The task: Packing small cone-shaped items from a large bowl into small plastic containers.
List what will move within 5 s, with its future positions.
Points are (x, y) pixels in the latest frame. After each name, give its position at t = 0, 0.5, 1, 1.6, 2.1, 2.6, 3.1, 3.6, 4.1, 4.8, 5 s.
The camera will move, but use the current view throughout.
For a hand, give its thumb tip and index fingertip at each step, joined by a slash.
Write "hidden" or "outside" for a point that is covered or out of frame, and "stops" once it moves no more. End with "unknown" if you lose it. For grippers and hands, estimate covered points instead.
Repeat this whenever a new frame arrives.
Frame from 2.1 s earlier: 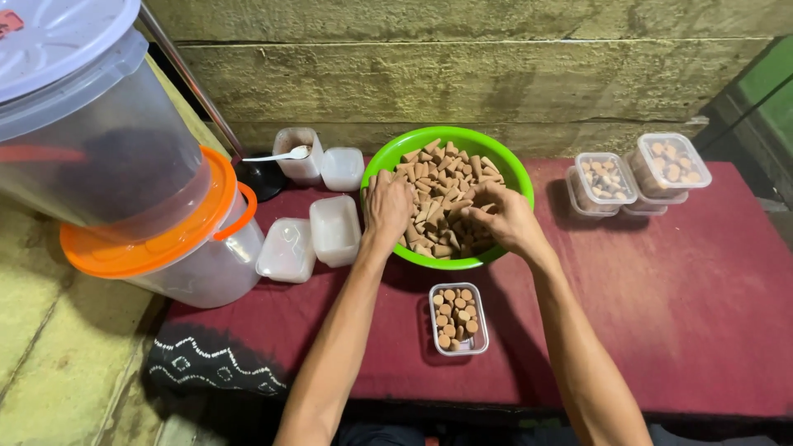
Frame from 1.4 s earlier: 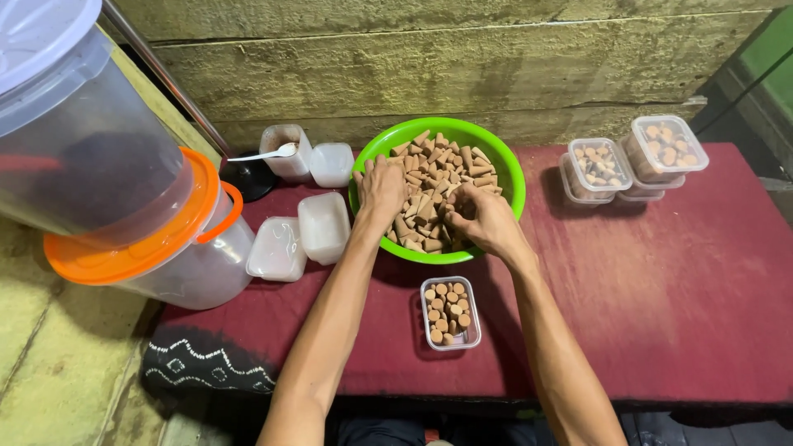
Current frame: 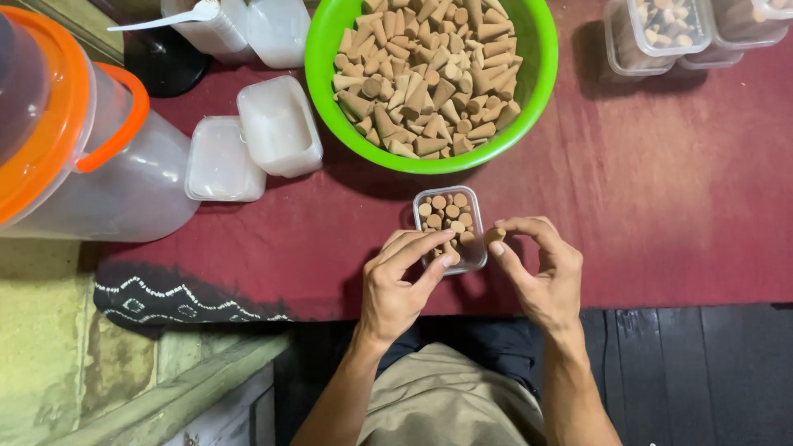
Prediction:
small tan cone: (445, 254) (455, 264) (451, 263) (437, 256) (434, 247) (434, 247) (424, 245) (442, 246) stops
small tan cone: (494, 235) (492, 257) (498, 259) (473, 255) (472, 255) (491, 238) (486, 235) (476, 234) (468, 234) (462, 252) (467, 249)
left hand: (453, 253)/(453, 232) (459, 271)/(447, 262) (455, 273)/(462, 252) (445, 261)/(437, 242) (436, 253)/(432, 237) (435, 257)/(434, 228) (434, 250)/(428, 232) (442, 255)/(432, 234) (442, 250)/(433, 243) (443, 255)/(442, 246) (433, 244)/(434, 246)
right hand: (491, 243)/(498, 225) (491, 262)/(493, 247) (496, 261)/(497, 240) (478, 261)/(482, 246) (476, 260)/(478, 249) (491, 243)/(496, 221) (486, 239)/(494, 221) (473, 242)/(482, 219) (462, 245)/(474, 221) (450, 263)/(453, 244) (455, 259)/(459, 241)

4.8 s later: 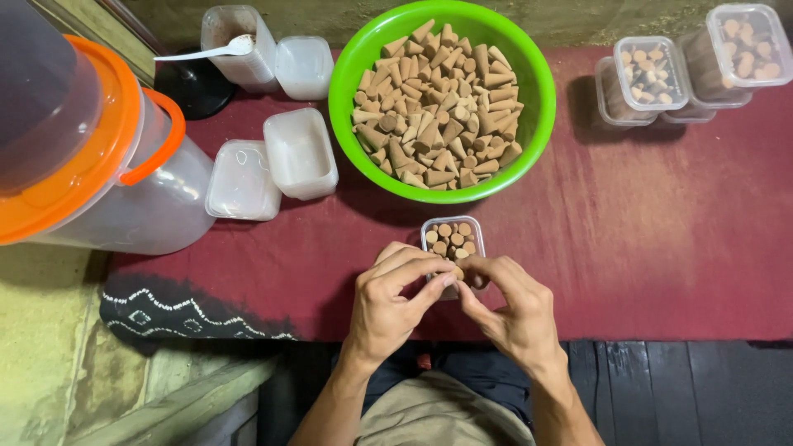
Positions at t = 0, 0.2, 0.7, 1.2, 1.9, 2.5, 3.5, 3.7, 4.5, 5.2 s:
small tan cone: (470, 275) (473, 272) (500, 278) (496, 281) (489, 283) (484, 278) (476, 276) (476, 276) (474, 274) (474, 281)
left hand: (454, 277)/(452, 268) (444, 266)/(445, 268) (445, 278)/(446, 276) (449, 275)/(451, 270) (453, 290)/(461, 272) (466, 282)/(468, 270) (463, 279)/(457, 285) (462, 281)/(459, 284) (466, 294)/(457, 281) (468, 310)/(462, 280)
right hand: (457, 285)/(461, 267) (462, 282)/(467, 264) (511, 287)/(500, 265) (487, 285)/(489, 271) (482, 288)/(486, 269) (483, 282)/(479, 273) (476, 286)/(477, 276) (476, 286)/(478, 276) (480, 285)/(479, 277) (478, 287)/(485, 290)

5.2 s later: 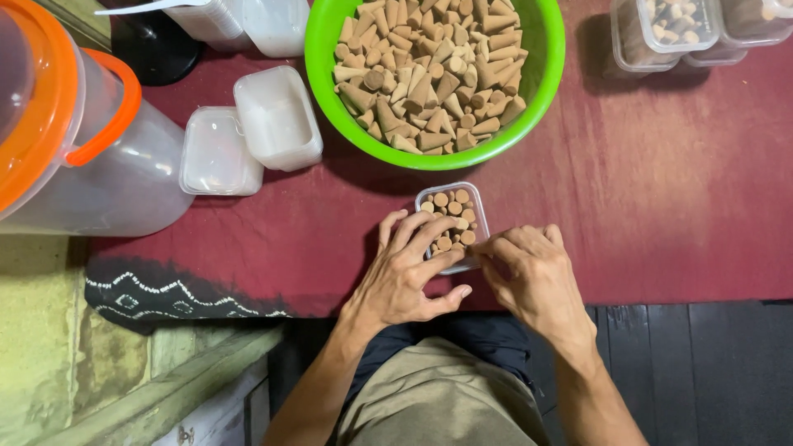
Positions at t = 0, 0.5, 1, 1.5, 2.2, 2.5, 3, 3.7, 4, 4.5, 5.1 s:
left hand: (467, 285)/(461, 254) (460, 291)/(459, 253) (476, 286)/(455, 246) (475, 300)/(466, 250) (469, 304)/(466, 257) (469, 302)/(466, 255) (454, 271)/(435, 229) (455, 248)/(445, 196) (449, 244)/(447, 196) (451, 239)/(443, 187) (451, 244)/(452, 197)
right hand: (478, 261)/(485, 263) (480, 258)/(480, 254) (485, 260)/(483, 252) (484, 257)/(482, 251) (484, 257)/(482, 251) (481, 248)/(478, 244) (481, 247)/(480, 239) (460, 245)/(462, 200) (460, 240)/(463, 195) (470, 233)/(479, 185) (468, 233)/(494, 182)

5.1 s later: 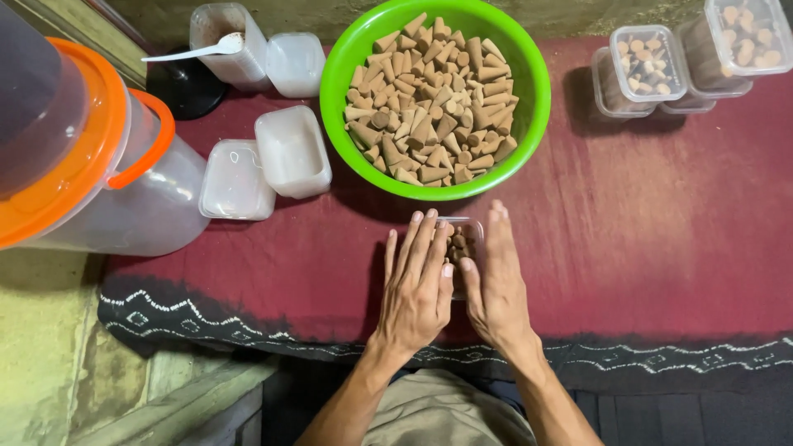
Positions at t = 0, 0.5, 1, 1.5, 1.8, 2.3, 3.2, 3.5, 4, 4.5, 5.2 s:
small clear plastic container of cones, no lid: (455, 256) (456, 258) (448, 256) (454, 259) (454, 262) (454, 262) (453, 263) (446, 259) stops
left hand: (447, 267)/(447, 223) (453, 267)/(452, 225) (458, 303)/(429, 238) (471, 344)/(446, 247) (462, 335)/(445, 250) (459, 356)/(447, 285) (454, 336)/(456, 280) (412, 274)/(408, 241) (433, 322)/(394, 279) (427, 294)/(418, 251) (446, 307)/(444, 257)
right hand: (463, 259)/(487, 211) (461, 259)/(475, 211) (450, 268)/(457, 222) (486, 282)/(534, 231) (492, 294)/(568, 261) (464, 315)/(495, 250) (470, 320)/(489, 252) (454, 329)/(471, 265) (445, 319)/(483, 263) (451, 302)/(489, 245) (453, 299)/(490, 245)

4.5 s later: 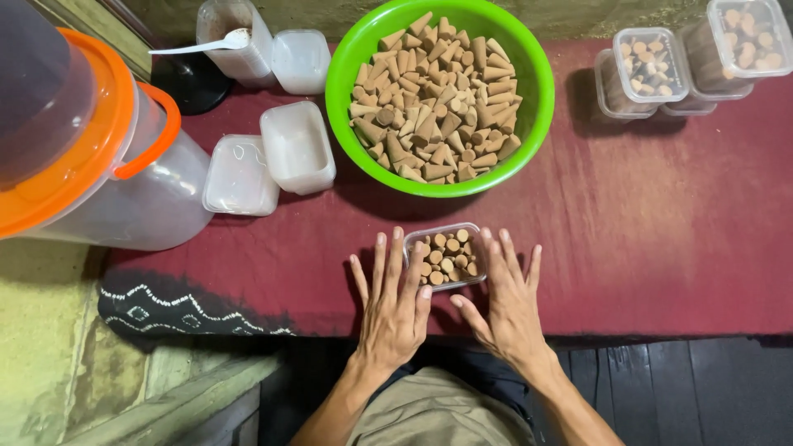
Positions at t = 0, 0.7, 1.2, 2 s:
left hand: (429, 289)/(421, 245) (448, 301)/(447, 252) (441, 330)/(420, 262) (455, 318)/(442, 265)
right hand: (452, 297)/(491, 240) (454, 294)/(493, 240) (436, 311)/(453, 258) (453, 297)/(456, 257)

